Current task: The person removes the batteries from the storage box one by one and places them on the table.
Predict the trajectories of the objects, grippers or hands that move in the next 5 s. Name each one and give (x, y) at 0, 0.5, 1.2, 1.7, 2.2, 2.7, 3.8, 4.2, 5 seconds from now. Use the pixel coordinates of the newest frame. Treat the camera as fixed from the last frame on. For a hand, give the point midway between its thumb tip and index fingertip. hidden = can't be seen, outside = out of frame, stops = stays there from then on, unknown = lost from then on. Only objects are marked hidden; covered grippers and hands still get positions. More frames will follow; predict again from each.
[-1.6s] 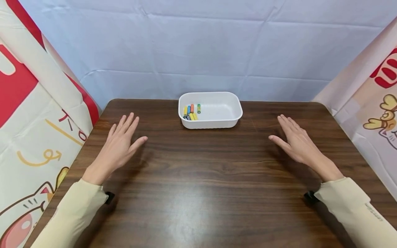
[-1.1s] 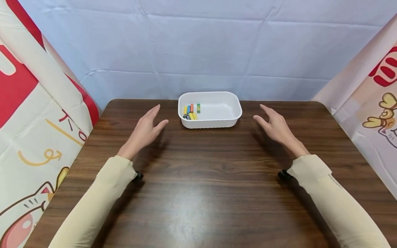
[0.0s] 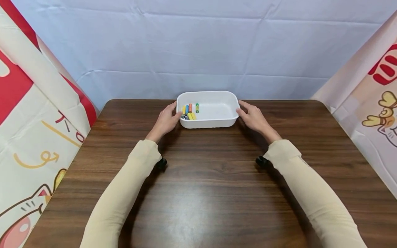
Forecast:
white plastic storage box: (208, 109) (208, 109) (207, 114) (205, 119) (205, 123) (203, 130) (197, 143) (195, 147) (192, 151)
green battery: (197, 108) (197, 108) (196, 112) (195, 116) (195, 121) (193, 127) (186, 138) (184, 142) (182, 146)
yellow battery: (193, 116) (193, 116) (192, 121) (191, 126) (190, 131) (188, 138) (181, 152) (179, 156) (177, 160)
orange battery: (190, 107) (190, 108) (189, 111) (188, 116) (187, 121) (185, 126) (179, 138) (176, 142) (174, 146)
yellow battery: (190, 116) (190, 117) (189, 121) (187, 126) (186, 131) (184, 138) (177, 152) (174, 156) (172, 161)
left hand: (184, 106) (184, 107) (182, 111) (180, 116) (178, 121) (176, 127) (167, 142) (165, 146) (162, 151)
right hand: (242, 105) (242, 105) (241, 110) (241, 115) (241, 121) (240, 129) (235, 144) (234, 149) (233, 153)

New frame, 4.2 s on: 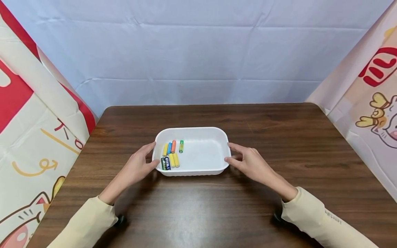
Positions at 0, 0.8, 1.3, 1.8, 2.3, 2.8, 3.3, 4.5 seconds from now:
green battery: (181, 146) (179, 150) (179, 150) (179, 150) (179, 150) (179, 150) (180, 149) (186, 137)
right hand: (230, 152) (229, 156) (226, 146) (202, 141) (188, 144) (185, 148) (184, 153) (192, 141)

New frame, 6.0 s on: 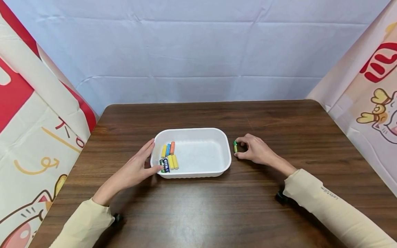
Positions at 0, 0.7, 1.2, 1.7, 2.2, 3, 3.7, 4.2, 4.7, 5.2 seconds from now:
yellow battery: (175, 162) (175, 162) (175, 162) (175, 162) (175, 162) (175, 162) (180, 159) (212, 126) (245, 120) (242, 141)
right hand: (239, 150) (240, 148) (239, 137) (194, 143) (182, 159) (180, 163) (185, 161) (215, 131) (248, 123) (246, 142)

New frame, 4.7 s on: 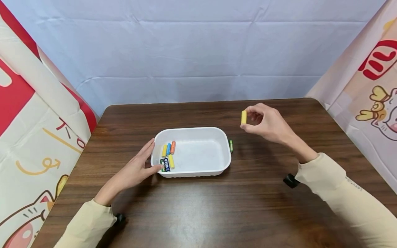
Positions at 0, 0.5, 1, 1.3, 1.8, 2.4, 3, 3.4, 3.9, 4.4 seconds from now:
yellow battery: (244, 118) (241, 139) (238, 145) (238, 145) stops
right hand: (247, 121) (245, 141) (242, 147) (242, 148) (242, 147) (242, 147) (236, 133) (201, 133) (180, 144) (179, 150)

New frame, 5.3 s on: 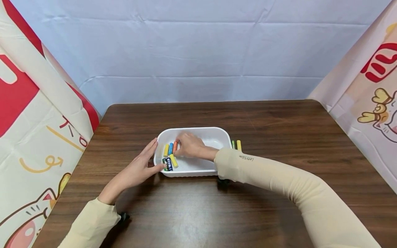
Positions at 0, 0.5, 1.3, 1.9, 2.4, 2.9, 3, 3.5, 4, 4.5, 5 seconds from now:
orange battery: (175, 147) (184, 135) (246, 125) (248, 145) stops
right hand: (181, 151) (191, 140) (251, 130) (252, 147) (251, 148) (251, 148) (251, 148) (251, 147) (249, 140) (209, 139) (183, 157)

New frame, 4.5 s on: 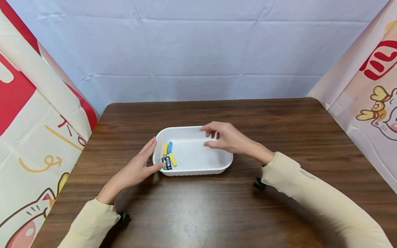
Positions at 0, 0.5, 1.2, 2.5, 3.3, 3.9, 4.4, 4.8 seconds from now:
yellow battery: (173, 160) (173, 160) (172, 159) (183, 147) (250, 126) (252, 143) stops
right hand: (208, 138) (182, 156) (178, 160) (190, 151) (254, 129) (257, 144) stops

